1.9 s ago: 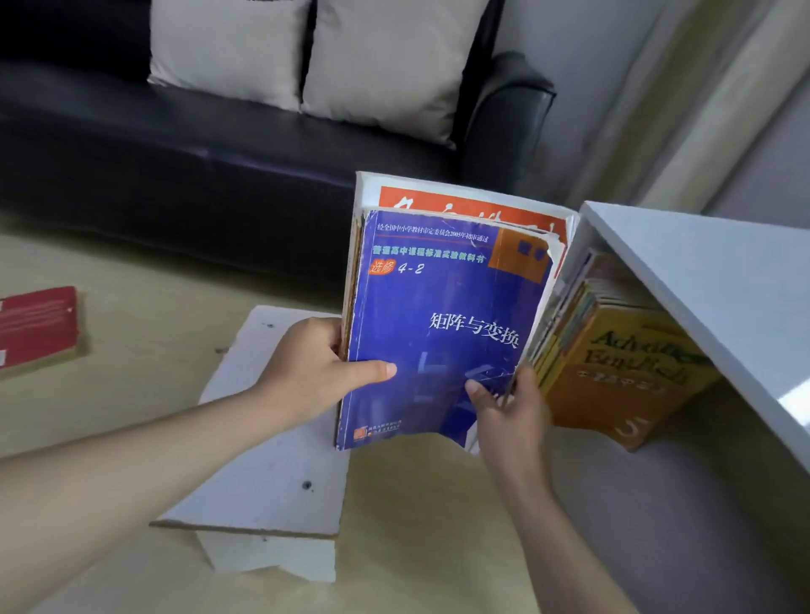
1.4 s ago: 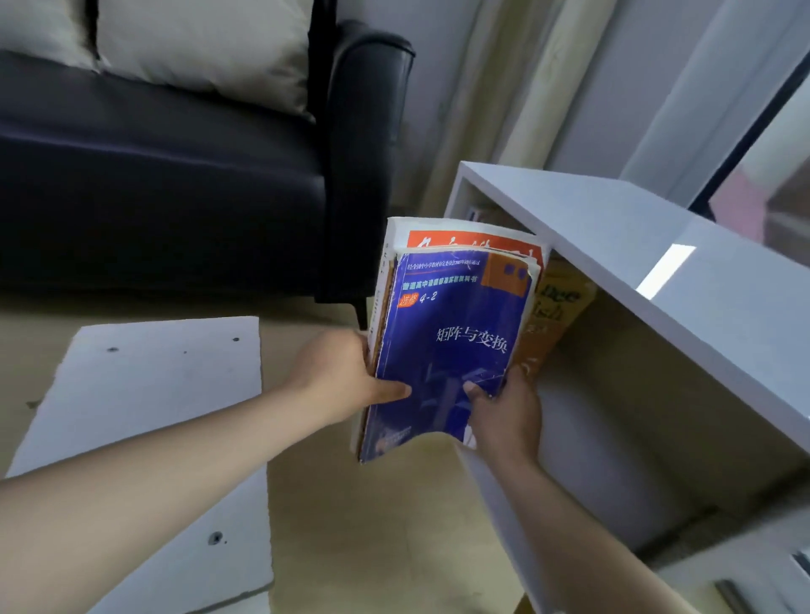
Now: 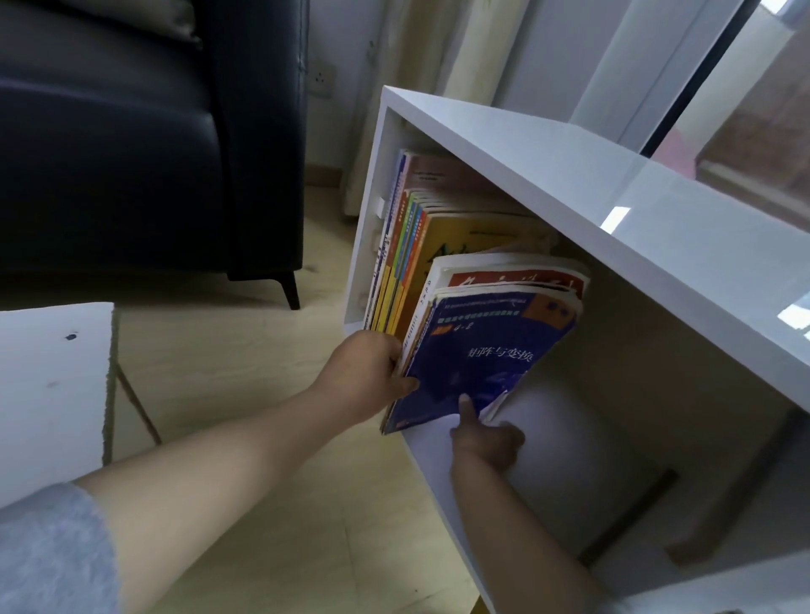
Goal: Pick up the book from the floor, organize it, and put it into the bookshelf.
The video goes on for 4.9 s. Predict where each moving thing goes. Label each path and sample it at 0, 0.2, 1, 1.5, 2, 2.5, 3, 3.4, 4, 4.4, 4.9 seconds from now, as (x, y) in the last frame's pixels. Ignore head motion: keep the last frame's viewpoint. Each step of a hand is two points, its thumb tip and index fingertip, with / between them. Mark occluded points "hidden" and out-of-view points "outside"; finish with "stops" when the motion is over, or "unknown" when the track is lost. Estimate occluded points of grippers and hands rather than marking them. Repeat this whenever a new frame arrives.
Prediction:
stack of books with blue front cover: (478, 351) (480, 347) (473, 321) (465, 308) (465, 307) (468, 310) (468, 311) (482, 313) (482, 313) (482, 313) hidden
left hand: (420, 373)/(415, 355) (416, 368)/(412, 356) (424, 336)/(416, 326) (419, 329)/(395, 321) (417, 333)/(399, 326) (415, 333)/(403, 328) (398, 333)/(389, 327) (388, 350)/(378, 346) outside unknown
right hand: (456, 397)/(485, 420) (451, 389)/(459, 393) (448, 357)/(485, 358) (438, 345)/(472, 346) (440, 345)/(466, 344) (441, 352)/(464, 350) (450, 364)/(471, 361) (436, 368)/(456, 349) (114, 425)/(127, 365) unknown

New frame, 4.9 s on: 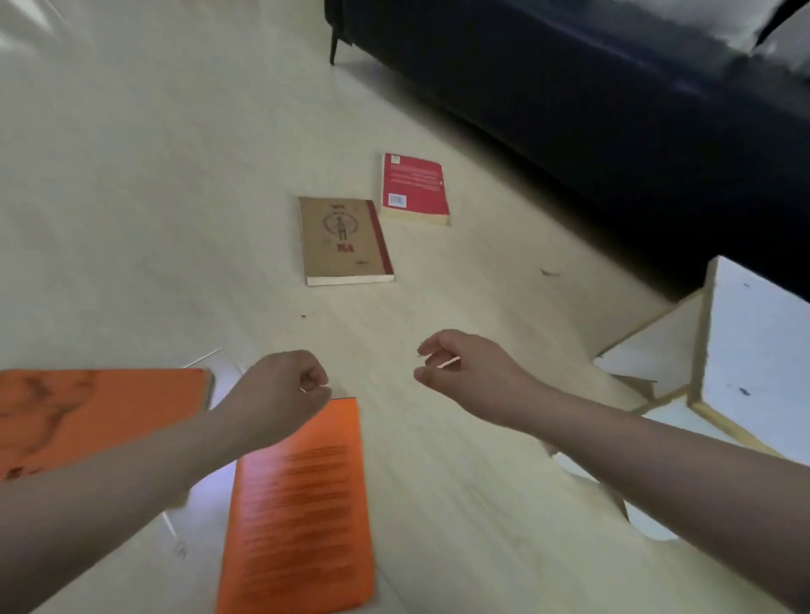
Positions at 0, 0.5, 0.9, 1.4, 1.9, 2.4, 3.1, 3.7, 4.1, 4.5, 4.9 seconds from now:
bright orange physics book: (299, 506) (299, 506) (298, 509) (339, 497) (350, 321) (355, 395) (361, 396) (361, 396) (361, 396) (361, 396) (368, 395)
worn orange poetry book: (89, 418) (89, 418) (89, 418) (89, 418) (89, 418) (89, 418) (89, 418) (119, 494) (261, 502) (255, 507) (255, 507)
left hand: (323, 384)/(323, 385) (237, 428)/(229, 412) (259, 441)/(237, 447) (310, 424)/(307, 424) (314, 316)/(304, 310) (304, 466)/(318, 420) (152, 425)/(159, 378) (207, 405)/(129, 402) (219, 412)/(170, 425) (284, 409)/(285, 408) (312, 414)/(313, 410)
right hand: (414, 365)/(416, 351) (320, 433)/(355, 394) (313, 440)/(348, 421) (364, 421)/(381, 424) (382, 306)/(401, 284) (407, 453)/(400, 428) (302, 422)/(302, 391) (286, 425)/(285, 394) (346, 407)/(366, 366) (366, 402)/(406, 367) (382, 380)/(391, 389)

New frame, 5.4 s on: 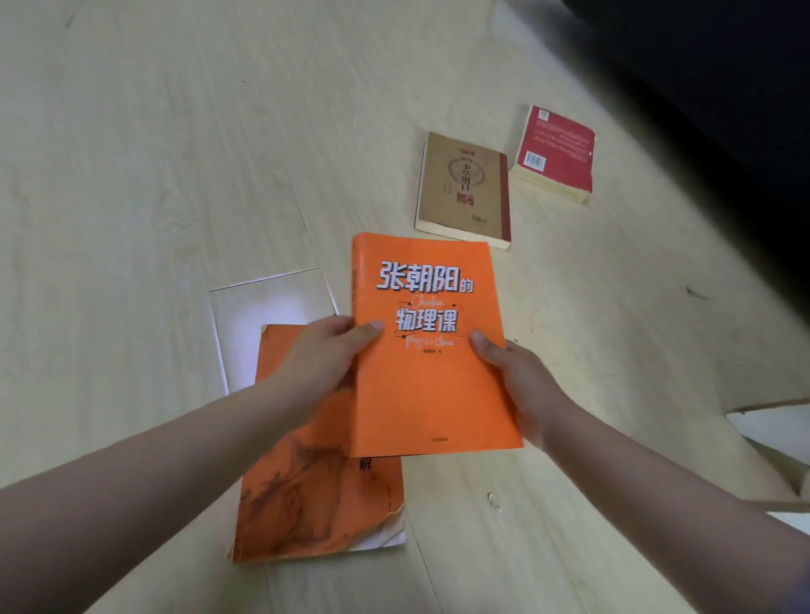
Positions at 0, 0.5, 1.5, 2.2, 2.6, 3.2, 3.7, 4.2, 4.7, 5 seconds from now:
bright orange physics book: (430, 344) (331, 419) (321, 436) (347, 429) (484, 384) outside outside outside outside outside
worn orange poetry book: (316, 443) (316, 443) (252, 342) (311, 308) (458, 227) hidden hidden outside hidden hidden
left hand: (381, 322)/(386, 331) (281, 398)/(272, 423) (285, 405)/(267, 417) (316, 393)/(302, 401) (468, 346)/(424, 339) outside outside outside outside outside
right hand: (466, 334)/(457, 343) (377, 424)/(378, 414) (349, 456)/(386, 407) (381, 407)/(386, 411) (541, 367)/(532, 361) outside outside unknown

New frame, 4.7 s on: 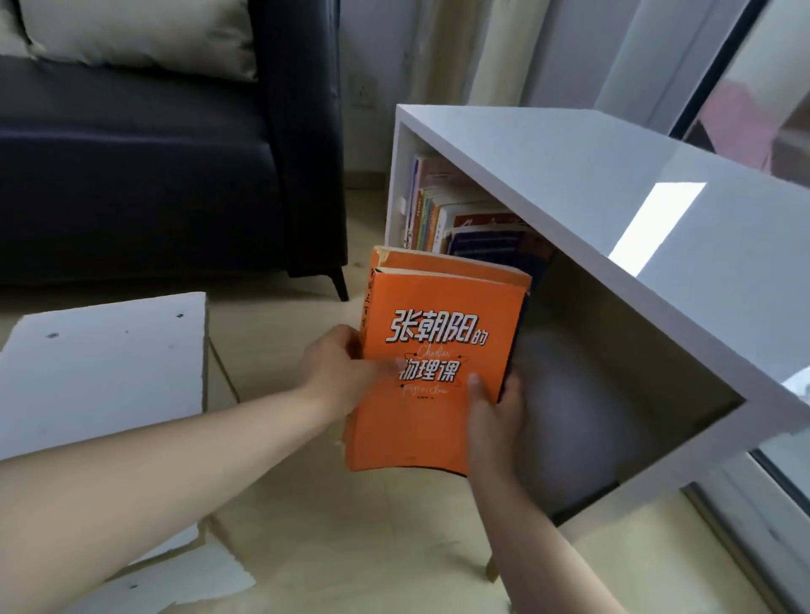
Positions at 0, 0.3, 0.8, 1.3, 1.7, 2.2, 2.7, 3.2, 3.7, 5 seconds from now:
bright orange physics book: (433, 373) (456, 374) (483, 363) (486, 361) (492, 348) (486, 323) (488, 318) (484, 313) (484, 315) (179, 324)
worn orange poetry book: (443, 265) (475, 272) (501, 277) (499, 275) (507, 269) (495, 247) (495, 242) (489, 236) (490, 237) (165, 313)
left hand: (407, 357)/(376, 342) (429, 358)/(401, 340) (461, 354)/(437, 338) (466, 358)/(445, 328) (474, 346)/(454, 321) (463, 327)/(454, 301) (464, 321)/(442, 320) (453, 326)/(435, 318) (445, 328)/(433, 322) outside
right hand: (474, 367)/(489, 350) (495, 374)/(523, 359) (532, 369)/(571, 355) (473, 396)/(495, 418) (465, 362)/(501, 373) (471, 348)/(502, 351) (473, 344)/(505, 345) (471, 340)/(505, 344) (485, 350)/(507, 347) outside/(2, 289)

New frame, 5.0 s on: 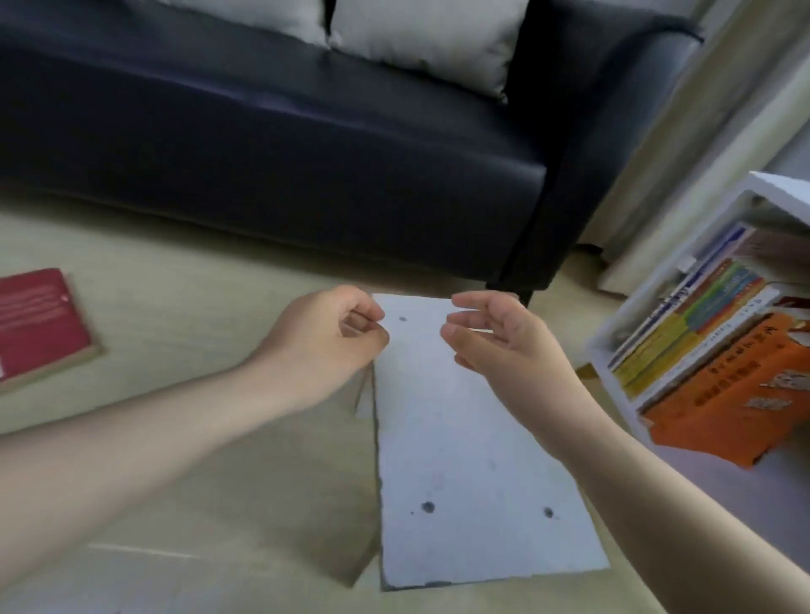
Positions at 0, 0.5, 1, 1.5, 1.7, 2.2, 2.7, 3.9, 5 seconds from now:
book with red back and cream front cover: (35, 323) (35, 323) (35, 323) (19, 330) (19, 337) (75, 408) (70, 405) (91, 428) (114, 457)
left hand: (390, 335)/(389, 320) (70, 426)/(77, 420) outside outside outside outside (7, 447)/(9, 459) (7, 420)/(20, 417) outside
right hand: (444, 318)/(450, 291) (130, 399)/(143, 374) (57, 392)/(62, 368) (2, 406)/outside (9, 413)/outside (97, 399)/(105, 384) (104, 382)/(107, 393) (88, 401)/(118, 402) (56, 445)/(64, 415)

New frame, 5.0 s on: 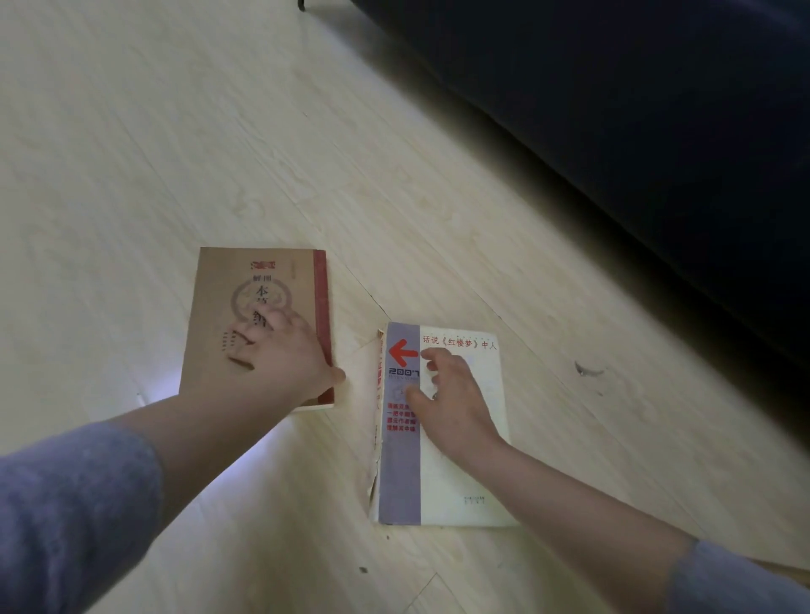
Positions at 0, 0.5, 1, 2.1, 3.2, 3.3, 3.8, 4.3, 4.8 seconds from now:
book with red back and cream front cover: (443, 424) (443, 424) (443, 424) (443, 424) (378, 413) (380, 373) (413, 318) (453, 250) (453, 287)
tan book with dark red spine: (259, 324) (237, 331) (329, 320) (449, 408) (453, 426) (449, 425) (437, 439) (442, 345) (439, 374)
left hand: (342, 371)/(277, 304) (279, 378)/(268, 313) (313, 345)/(311, 338) (391, 414)/(385, 416) (410, 409)/(387, 400) (422, 399)/(395, 393) (402, 404)/(401, 407) (382, 359)/(374, 310) (398, 387)/(395, 330)
right hand: (409, 376)/(421, 346) (394, 383)/(397, 352) (357, 341)/(344, 361) (473, 393)/(489, 399) (479, 398)/(489, 405) (472, 402)/(482, 407) (467, 398)/(467, 414) (476, 343)/(480, 326) (460, 393)/(474, 359)

